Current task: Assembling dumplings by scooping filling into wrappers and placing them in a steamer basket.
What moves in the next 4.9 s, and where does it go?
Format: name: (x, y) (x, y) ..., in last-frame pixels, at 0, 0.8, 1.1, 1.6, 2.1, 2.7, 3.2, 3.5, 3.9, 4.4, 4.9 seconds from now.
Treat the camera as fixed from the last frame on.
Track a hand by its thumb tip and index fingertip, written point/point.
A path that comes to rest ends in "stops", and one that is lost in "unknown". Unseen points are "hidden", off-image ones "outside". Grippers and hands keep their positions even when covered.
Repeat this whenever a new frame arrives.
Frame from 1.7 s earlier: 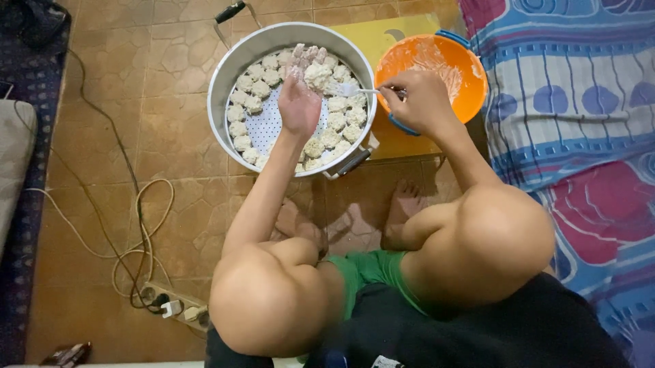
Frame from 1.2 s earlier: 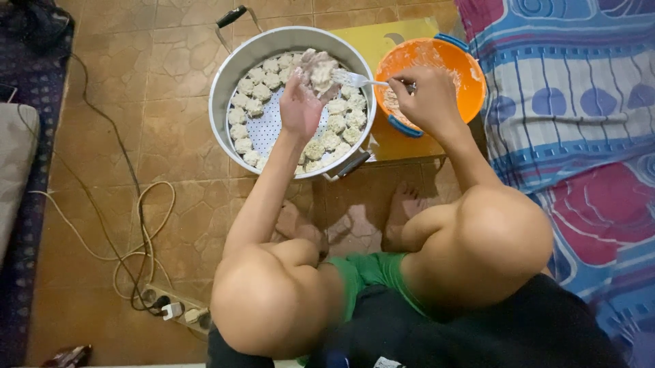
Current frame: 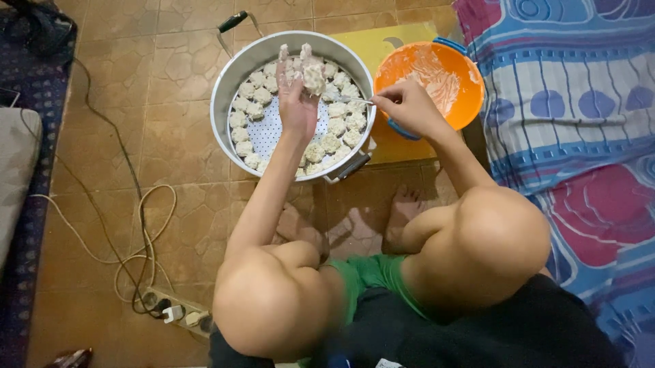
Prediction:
metal fork: (360, 99) (355, 103) (363, 101) (357, 84) (359, 72) (362, 79) (359, 83) (369, 87) (357, 89) (356, 86) (358, 82)
open-topped dumpling: (313, 78) (307, 81) (300, 81) (308, 84) (312, 85) (312, 85) (311, 84) (304, 79) stops
left hand: (304, 80)/(282, 53) (280, 73)/(293, 49) (277, 74)/(288, 54) (282, 76)/(297, 56) (287, 74)/(303, 58) (289, 74)/(303, 56) (288, 75)/(303, 57) (280, 73)/(290, 51) stops
right hand: (377, 101)/(379, 105) (373, 108)/(369, 110) (380, 106)/(376, 103) (380, 91)/(366, 87) (380, 89)/(368, 85) (383, 88)/(371, 84) (384, 89)/(370, 85) (386, 93)/(379, 89) (379, 93)/(366, 89) (379, 94)/(365, 89) (382, 90)/(368, 84)

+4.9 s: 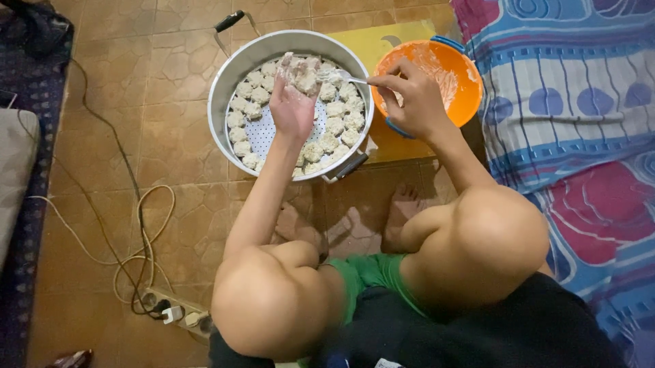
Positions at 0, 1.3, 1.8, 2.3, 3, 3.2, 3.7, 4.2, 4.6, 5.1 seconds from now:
metal fork: (358, 81) (354, 76) (354, 75) (364, 84) (355, 82) (357, 79) (359, 79) (429, 87) (413, 98) (413, 97)
open-topped dumpling: (305, 81) (311, 83) (312, 83) (307, 83) (310, 78) (305, 73) (304, 80) (313, 90) (317, 92) (321, 94)
left hand: (282, 76)/(290, 53) (290, 77)/(299, 56) (291, 76)/(294, 54) (286, 77)/(292, 53) (283, 78)/(288, 55) (301, 86)/(275, 54) (278, 78)/(288, 52) (290, 77)/(311, 62) (298, 81)/(308, 61) (299, 80)/(319, 68)
right hand: (383, 89)/(368, 83) (385, 83)/(368, 79) (383, 85)/(370, 80) (385, 91)/(369, 88) (382, 91)/(365, 85) (385, 90)/(369, 83) (387, 91)/(371, 83) (446, 87)/(449, 87) (424, 101)/(432, 94) (429, 100)/(428, 102)

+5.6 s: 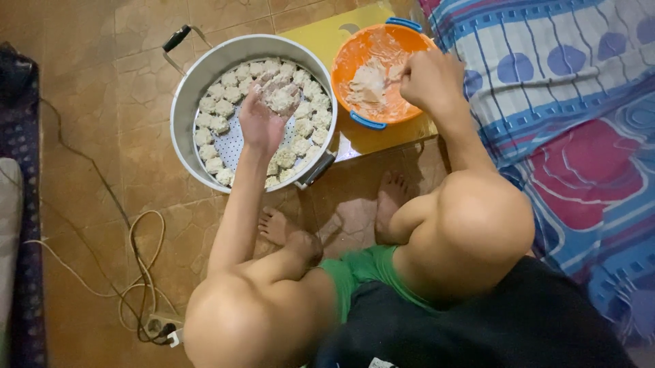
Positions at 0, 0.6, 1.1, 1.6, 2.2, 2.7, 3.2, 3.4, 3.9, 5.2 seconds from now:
metal fork: (396, 78) (383, 93) (381, 86) (321, 81) (318, 91) (316, 89) (319, 82) (319, 79) (318, 85) (321, 79)
left hand: (254, 88)/(270, 73) (260, 90)/(272, 73) (259, 90)/(270, 74) (257, 92)/(269, 71) (276, 98)/(266, 70) (271, 98)/(262, 70) (276, 105)/(262, 68) (277, 106)/(264, 70) (277, 105)/(265, 69) (266, 92)/(265, 65)
right hand: (414, 78)/(413, 78) (402, 92)/(396, 94) (398, 83)/(392, 84) (345, 88)/(338, 83) (341, 97)/(328, 91) (342, 92)/(331, 87) (349, 83)/(336, 83) (343, 81)/(333, 80) (347, 88)/(335, 83) (347, 82)/(338, 78)

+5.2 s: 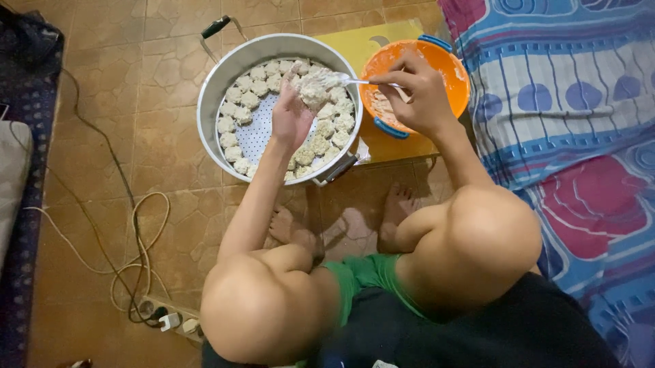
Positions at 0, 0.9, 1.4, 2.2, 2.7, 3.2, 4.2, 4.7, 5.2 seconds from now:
metal fork: (355, 82) (351, 97) (350, 85) (352, 85) (349, 88) (347, 85) stops
open-topped dumpling: (313, 91) (296, 82) (300, 82) (296, 86) (296, 84) (297, 83) (303, 86) (310, 87) (311, 87)
left hand: (296, 88)/(297, 62) (277, 82)/(266, 56) (273, 81)/(273, 53) (264, 86)/(281, 57) (270, 85)/(281, 58) (272, 84)/(283, 56) (274, 85)/(287, 57) (279, 85)/(298, 62) (279, 83)/(294, 58)
right hand: (380, 87)/(373, 83) (368, 101)/(361, 98) (372, 93)/(361, 89) (372, 91)/(362, 86) (371, 95)/(357, 89) (372, 94)/(358, 86) (377, 92)/(364, 89) stops

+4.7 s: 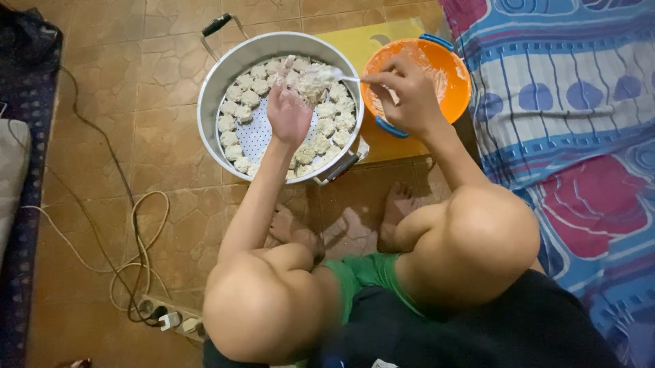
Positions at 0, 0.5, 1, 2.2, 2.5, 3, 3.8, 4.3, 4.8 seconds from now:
metal fork: (351, 79) (352, 80) (349, 83) (350, 84) (350, 79) (345, 94) (350, 76) stops
open-topped dumpling: (311, 86) (312, 86) (312, 88) (301, 77) (298, 82) (293, 80) (292, 75) (295, 78) (297, 79)
left hand: (280, 83)/(299, 61) (280, 82)/(294, 56) (285, 83)/(296, 55) (263, 82)/(278, 55) (266, 85)/(274, 57) (265, 84)/(279, 55) (266, 82)/(267, 54) (265, 79)/(277, 53) (269, 80)/(280, 53)
right hand: (375, 86)/(363, 81) (378, 88)/(365, 84) (373, 90)/(361, 87) (373, 91)/(360, 87) (374, 86)/(363, 86) (366, 99)/(354, 97) (376, 86)/(365, 82) stops

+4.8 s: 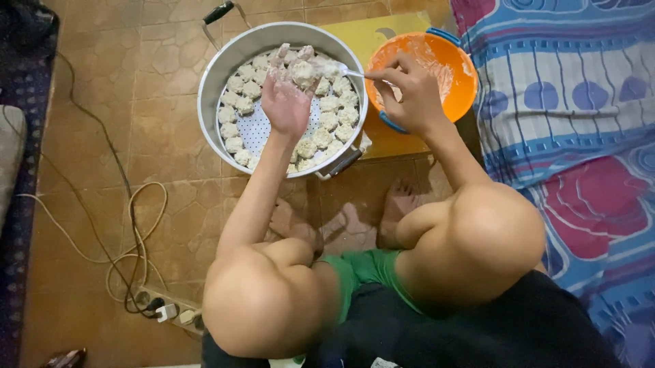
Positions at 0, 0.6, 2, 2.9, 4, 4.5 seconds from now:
open-topped dumpling: (302, 73) (305, 75) (303, 76) (260, 112) (256, 128) (254, 128)
left hand: (273, 72)/(285, 45) (272, 74)/(286, 45) (269, 73)/(287, 46) (259, 127)/(259, 93) (247, 127)/(251, 122) (244, 124)/(243, 122)

